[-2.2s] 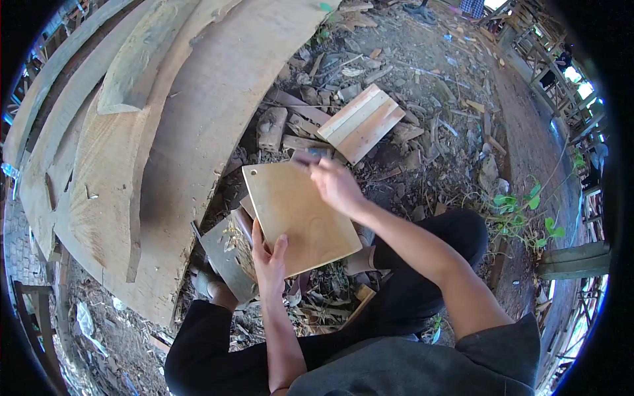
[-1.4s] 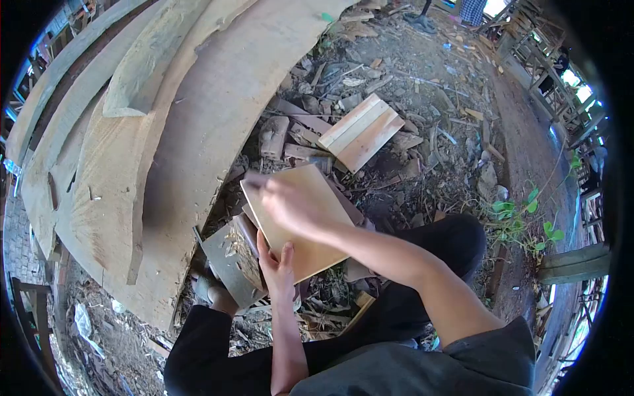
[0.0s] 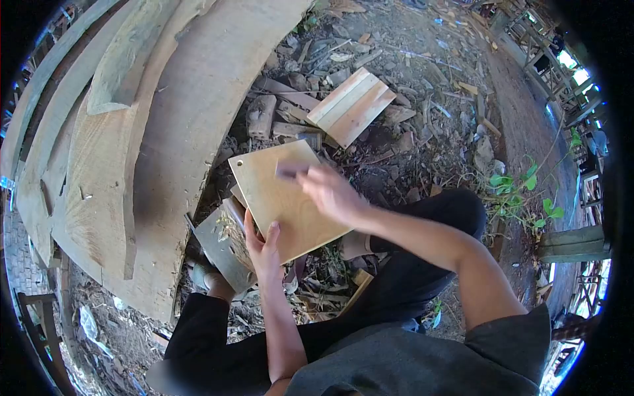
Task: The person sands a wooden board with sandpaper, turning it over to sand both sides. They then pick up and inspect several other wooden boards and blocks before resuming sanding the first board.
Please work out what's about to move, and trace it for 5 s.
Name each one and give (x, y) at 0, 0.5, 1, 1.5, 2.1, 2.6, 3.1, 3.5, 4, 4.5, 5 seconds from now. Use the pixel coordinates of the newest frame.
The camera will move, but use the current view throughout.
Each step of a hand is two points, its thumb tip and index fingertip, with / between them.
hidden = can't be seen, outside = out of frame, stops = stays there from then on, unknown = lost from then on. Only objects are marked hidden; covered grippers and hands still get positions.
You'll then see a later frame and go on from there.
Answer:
light wooden cutting board with corner hole: (290, 200) (288, 199) (291, 201) (289, 199) (291, 200) (288, 197) (315, 127) (333, 149) (281, 193) (291, 213) (291, 210)
folded reddish-brown sandpaper: (292, 170) (294, 198) (285, 140) (245, 172) (293, 147) (342, 152) (331, 162) (320, 172) (303, 188) (274, 188) (242, 180)
left hand: (278, 222)/(251, 206) (275, 223)/(251, 207) (278, 221)/(252, 204) (277, 223)/(252, 206) (280, 219)/(255, 201) (272, 225)/(253, 209) (271, 211)/(253, 195) (262, 214)/(253, 202) (273, 216)/(267, 202) (248, 224)/(252, 212) (275, 223)/(253, 211)
right hand: (312, 189)/(301, 178) (315, 212)/(303, 205) (293, 151)/(280, 146) (266, 183)/(256, 178) (305, 162)/(302, 156) (344, 152)/(337, 154) (344, 134)/(342, 128) (347, 161)/(354, 150) (324, 218)/(305, 193) (289, 210)/(281, 198) (264, 191)/(259, 187)

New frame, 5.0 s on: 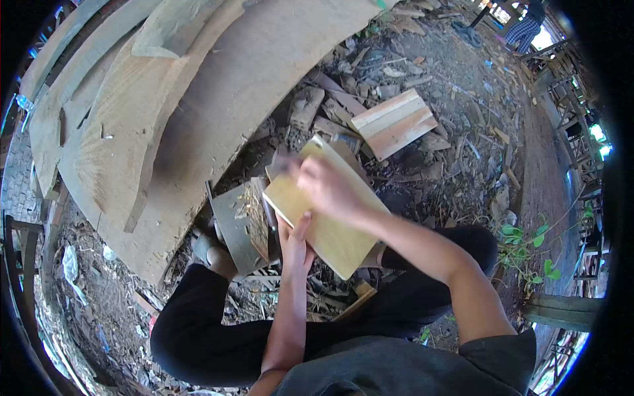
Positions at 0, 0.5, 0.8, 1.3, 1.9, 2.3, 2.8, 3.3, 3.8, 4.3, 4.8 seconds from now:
light wooden cutting board with corner hole: (327, 207) (327, 209) (329, 207) (319, 199) (308, 202) (344, 149) (391, 163) (358, 181) (340, 192) (312, 187) (308, 185)
folded reddish-brown sandpaper: (287, 163) (328, 139) (356, 158) (357, 193) (335, 221) (403, 213) (424, 215) (390, 228) (363, 258) (353, 240) (380, 151)
dark grey flat rectangular block: hidden hidden hidden hidden hidden hidden (321, 184) (281, 185) (228, 216) (230, 223) (230, 223)
left hand: (310, 215)/(286, 197) (301, 211)/(285, 196) (292, 212)/(292, 197) (280, 207)/(288, 193) (274, 210)/(269, 193) (303, 207)/(286, 189) (330, 224)/(322, 199) (284, 210)/(269, 197) (259, 218)/(239, 209) (284, 211)/(276, 209) (281, 205)/(268, 201)
right hand: (306, 181)/(302, 175) (332, 162)/(325, 151) (358, 178)/(356, 173) (359, 219)/(357, 202) (342, 258)/(341, 229) (398, 178)/(391, 160) (432, 184)/(425, 177) (394, 197)/(389, 192) (369, 221)/(361, 221) (365, 231)/(354, 232) (391, 173)/(387, 158)

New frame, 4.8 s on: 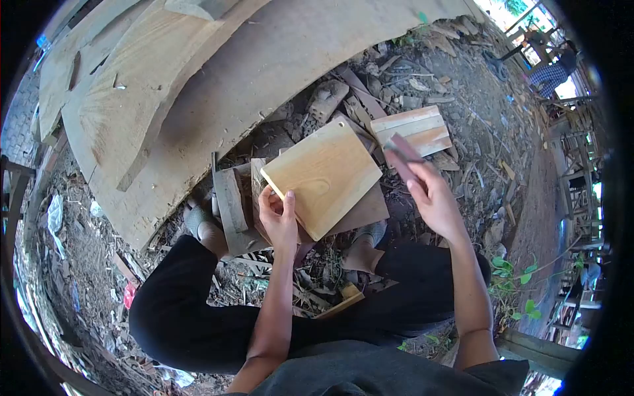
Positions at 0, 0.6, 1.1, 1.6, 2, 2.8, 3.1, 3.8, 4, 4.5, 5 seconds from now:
folded reddish-brown sandpaper: (404, 158) (298, 176) (327, 116) (287, 142) (303, 157) (332, 200) (368, 162) (363, 167) (336, 191) (375, 145) (356, 137)
left hand: (291, 192)/(277, 185) (296, 192)/(271, 182) (297, 193)/(274, 183) (296, 194)/(271, 182) (296, 193)/(272, 182) (297, 193)/(275, 182) (296, 193)/(272, 182) (280, 168)/(274, 161) (280, 169)/(275, 161) (279, 172)/(270, 162) (278, 171)/(268, 163)
right hand: (411, 183)/(410, 168) (309, 189)/(305, 182) (330, 126)/(325, 120) (297, 158)/(292, 153) (316, 166)/(308, 162) (341, 214)/(332, 201) (367, 180)/(360, 164) (359, 183)/(354, 170) (345, 208)/(333, 196) (376, 162)/(372, 154) (350, 152)/(345, 139)

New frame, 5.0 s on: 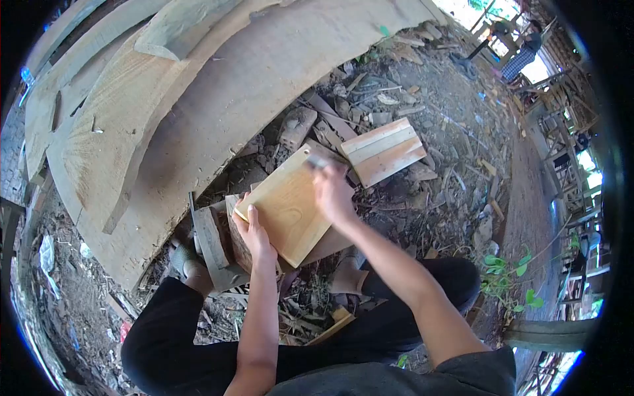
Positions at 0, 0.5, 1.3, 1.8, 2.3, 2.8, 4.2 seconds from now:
folded reddish-brown sandpaper: (323, 163) (270, 187) (255, 207) (284, 213) (339, 175) (351, 172) (273, 187)
left hand: (251, 206)/(241, 199) (250, 207)/(244, 199) (229, 217)/(246, 202) (251, 210)/(244, 203) stops
right hand: (318, 179)/(312, 167) (273, 204)/(265, 197) (262, 226)/(253, 218) (301, 225)/(292, 216) (341, 191)/(330, 179) (354, 196)/(344, 186) (282, 201)/(274, 197)

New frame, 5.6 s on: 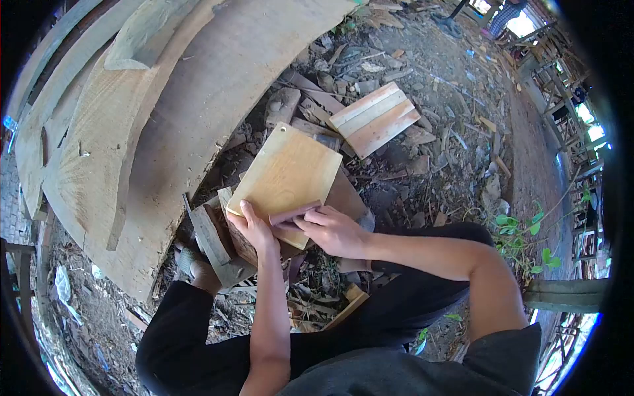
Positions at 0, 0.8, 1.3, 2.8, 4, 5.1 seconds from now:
folded reddish-brown sandpaper: (294, 215) (268, 189) (283, 122) (329, 148) (306, 189) (332, 133)
right hand: (314, 218)/(298, 210) (282, 204)/(270, 193) (281, 136)/(277, 136) (331, 167)/(323, 160) (312, 204)/(297, 192) (341, 138)/(341, 140)

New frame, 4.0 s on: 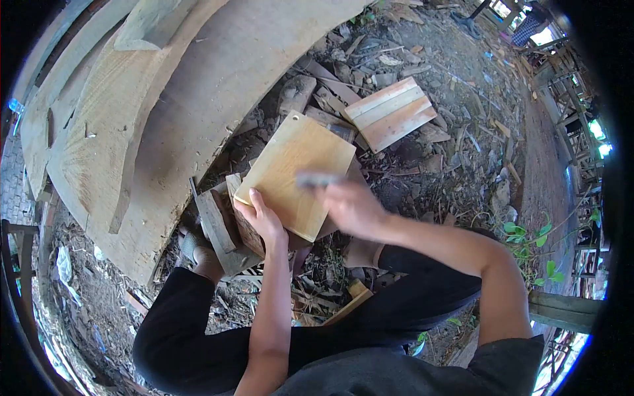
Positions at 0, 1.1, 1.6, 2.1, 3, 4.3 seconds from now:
light wooden cutting board with corner hole: (295, 175) (296, 173) (323, 172) (322, 177) (318, 185) (325, 179)
folded reddish-brown sandpaper: (319, 181) (348, 125) (392, 128) (407, 127) hidden (343, 175)
left hand: (250, 190)/(245, 186) (254, 191)/(244, 185) (338, 202)/(352, 175) (338, 215)/(363, 195) (256, 185)/(245, 171) (327, 195)/(325, 165)
right hand: (325, 197)/(310, 183) (357, 130)/(357, 132) (403, 132)/(398, 138) (418, 130)/(412, 139) (372, 187)/(377, 184) (388, 139)/(388, 144)

